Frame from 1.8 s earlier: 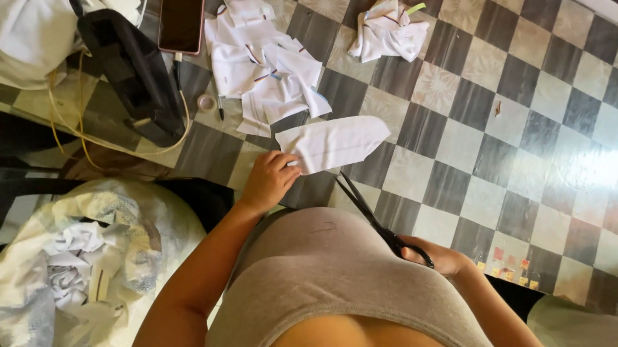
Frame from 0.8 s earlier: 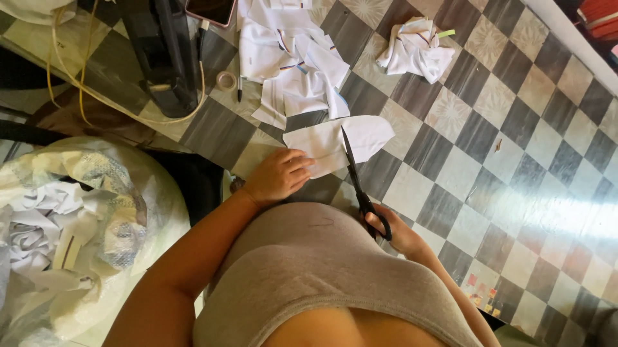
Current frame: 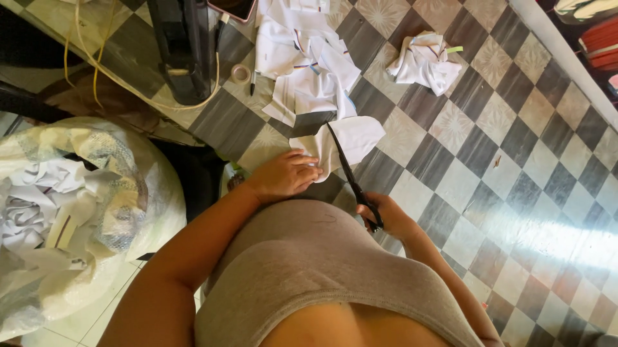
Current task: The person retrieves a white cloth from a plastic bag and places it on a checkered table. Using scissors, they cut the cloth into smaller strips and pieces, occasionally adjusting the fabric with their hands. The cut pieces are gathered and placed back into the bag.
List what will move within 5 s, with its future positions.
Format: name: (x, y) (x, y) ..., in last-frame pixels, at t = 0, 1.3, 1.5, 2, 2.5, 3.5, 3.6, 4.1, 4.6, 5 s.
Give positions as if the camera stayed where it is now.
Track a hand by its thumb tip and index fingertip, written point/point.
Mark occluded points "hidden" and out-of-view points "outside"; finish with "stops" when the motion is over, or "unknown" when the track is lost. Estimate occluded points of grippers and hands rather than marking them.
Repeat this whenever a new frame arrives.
black scissors: (355, 185) (419, 182) (423, 184) (430, 188) (431, 191) (418, 186) (406, 183) (371, 189) (384, 195) (390, 207)
white cloth scrap with dark stripes: (425, 64) (425, 64) (425, 64) (455, 66) (514, 29) (342, 128) (342, 128) (342, 121) (348, 122) (351, 119)
left hand: (314, 182)/(315, 178) (338, 63)/(342, 43) (373, 59)/(379, 44) (453, 52)/(462, 50) outside (292, 117)/(292, 99) (283, 127)/(284, 115) (305, 118)/(305, 114) (335, 108)/(345, 108) (332, 107)/(343, 108)
right hand: (353, 206)/(361, 214) (415, 211)/(401, 212) (419, 211)/(405, 211) (426, 213)/(411, 216) (425, 218)/(410, 216) (412, 210)/(401, 213) (403, 211)/(394, 215) (383, 219)/(378, 218) (413, 247)/(386, 224) (428, 262)/(390, 235)

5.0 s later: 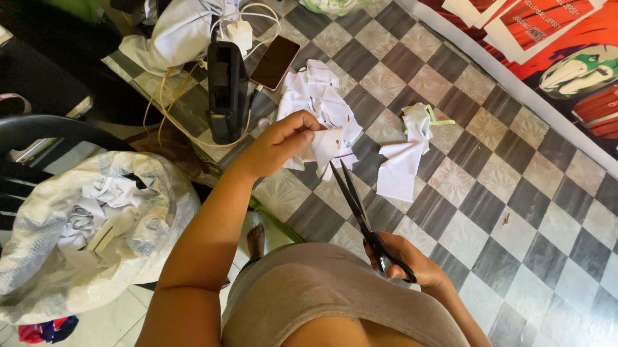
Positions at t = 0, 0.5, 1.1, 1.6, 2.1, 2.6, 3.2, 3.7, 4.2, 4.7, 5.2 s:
black scissors: (364, 227) (364, 216) (360, 214) (363, 213) (385, 189) (404, 200) (409, 213) (412, 212) (415, 213) (427, 197) (446, 193)
white cloth scrap with dark stripes: (328, 147) (327, 158) (330, 157) (334, 169) (343, 186) hidden hidden hidden hidden hidden hidden
long white cloth strip: (400, 171) (400, 171) (400, 171) (400, 171) (400, 171) (400, 171) (400, 171) (398, 170) (391, 157) (368, 190) (377, 189)
left hand: (309, 134)/(318, 136) (324, 149)/(327, 152) (331, 139)/(343, 140) (347, 161)/(358, 125) (349, 178)/(341, 184) outside (291, 68)/(274, 42) (385, 160)/(385, 152) (381, 157)/(382, 159) (381, 195)/(397, 196) (342, 159)/(370, 158)
right hand: (392, 273)/(368, 258) (391, 266)/(366, 255) (390, 265)/(361, 254) (396, 266)/(359, 249) (396, 233)/(375, 228) (397, 229)/(388, 236) (394, 231)/(388, 238) (400, 231)/(391, 236) (403, 230)/(394, 233) (384, 216)/(401, 200) (398, 210)/(413, 206)

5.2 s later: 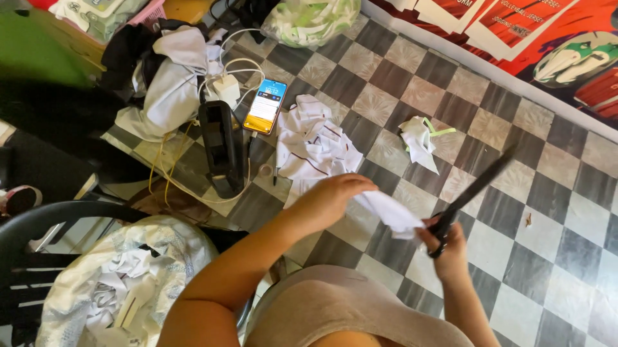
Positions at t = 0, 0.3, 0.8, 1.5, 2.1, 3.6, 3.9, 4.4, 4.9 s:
black scissors: (460, 204) (490, 190) (404, 226) (398, 292) (390, 274) (442, 136) (483, 144) (397, 249) (391, 268)
long white cloth strip: (388, 212) (390, 214) (364, 218) (376, 216) (392, 214) (371, 186) (388, 163) (334, 177) (334, 176)
left hand: (347, 196)/(376, 191) (344, 195)/(356, 181) (325, 214)/(328, 192) (326, 218)/(331, 212) (337, 228)/(350, 220) (358, 161)/(358, 157) (360, 175)/(368, 170) (310, 226)/(321, 217) (317, 232)/(318, 230)
right hand: (413, 229)/(428, 222) (439, 223)/(459, 217) (393, 255)/(403, 248) (410, 323)/(399, 322) (399, 295)/(395, 304) (402, 168)/(421, 162) (419, 171)/(442, 163) (393, 288)/(398, 278) (401, 301)/(407, 292)

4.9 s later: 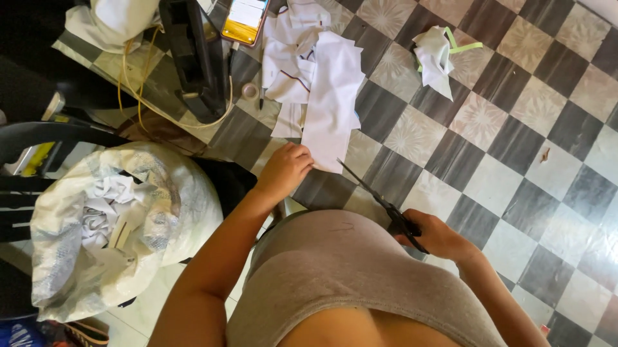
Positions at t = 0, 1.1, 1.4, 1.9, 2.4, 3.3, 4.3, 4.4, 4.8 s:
black scissors: (386, 206) (387, 216) (369, 201) (348, 181) (347, 181) (329, 171) (382, 9) (382, 19) (317, 106)
long white cloth strip: (331, 104) (313, 132) (314, 129) (312, 134) (309, 138) (302, 144) (295, 154) (298, 155) (305, 159)
rectangular white cloth piece: hidden hidden hidden hidden hidden hidden (356, 48) (343, 49) (350, 49)
left hand: (310, 167)/(310, 165) (308, 169)/(300, 163) (310, 183)/(303, 151) (313, 187)/(303, 155) (310, 188)/(305, 161) (309, 190)/(308, 165) (308, 183)/(313, 157) (299, 168)/(304, 148) (288, 144)/(286, 140)
right hand: (393, 239)/(401, 231) (394, 241)/(395, 241) (380, 221)/(379, 229) (348, 200)/(360, 208) (344, 200)/(358, 209) (328, 191)/(345, 196) (367, 47)/(388, 34) (364, 54)/(386, 42) (313, 148)/(327, 133)

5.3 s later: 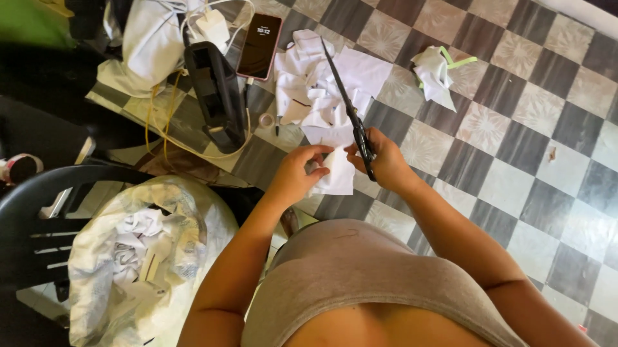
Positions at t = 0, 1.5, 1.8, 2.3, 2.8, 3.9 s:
black scissors: (352, 116) (407, 227) (395, 204) (392, 200) (385, 192) (385, 186)
long white cloth strip: (333, 172) (377, 152) (372, 157) (368, 157) stops
left hand: (329, 173)/(330, 153) (349, 184)/(353, 170) (353, 189)/(354, 177) (353, 190)/(354, 178) (355, 192)/(355, 179) (353, 194)/(356, 187)
right hand: (350, 160)/(356, 145) (413, 251)/(411, 261) (399, 224)/(401, 233) (396, 215)/(402, 230) (388, 210)/(393, 220) (386, 201)/(397, 216)

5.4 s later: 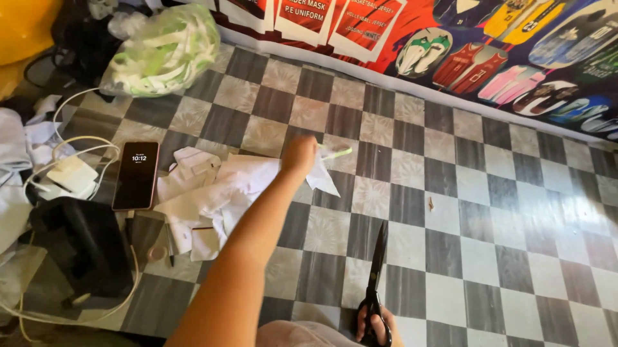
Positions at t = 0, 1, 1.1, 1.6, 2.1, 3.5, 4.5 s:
black scissors: (373, 287) (372, 292) (372, 289) (366, 288) (366, 286) (276, 276) (276, 276)
pointed white cloth scrap: (320, 172) (204, 203) hidden hidden hidden hidden hidden
small white cloth scrap: hidden (315, 157) (296, 155) hidden hidden hidden hidden
thin light green strip: (337, 153) (337, 153) (337, 153) (337, 153) (289, 308) hidden hidden
left hand: (311, 147)/(313, 150) (306, 157)/(306, 159) (280, 153)/(281, 154) (287, 169)/(303, 155) (259, 316)/(269, 307) outside outside
right hand: (373, 315)/(362, 318) (372, 315)/(361, 318) (372, 315)/(361, 318) (365, 312)/(356, 318) (366, 311)/(355, 319) (195, 345)/(180, 333) outside

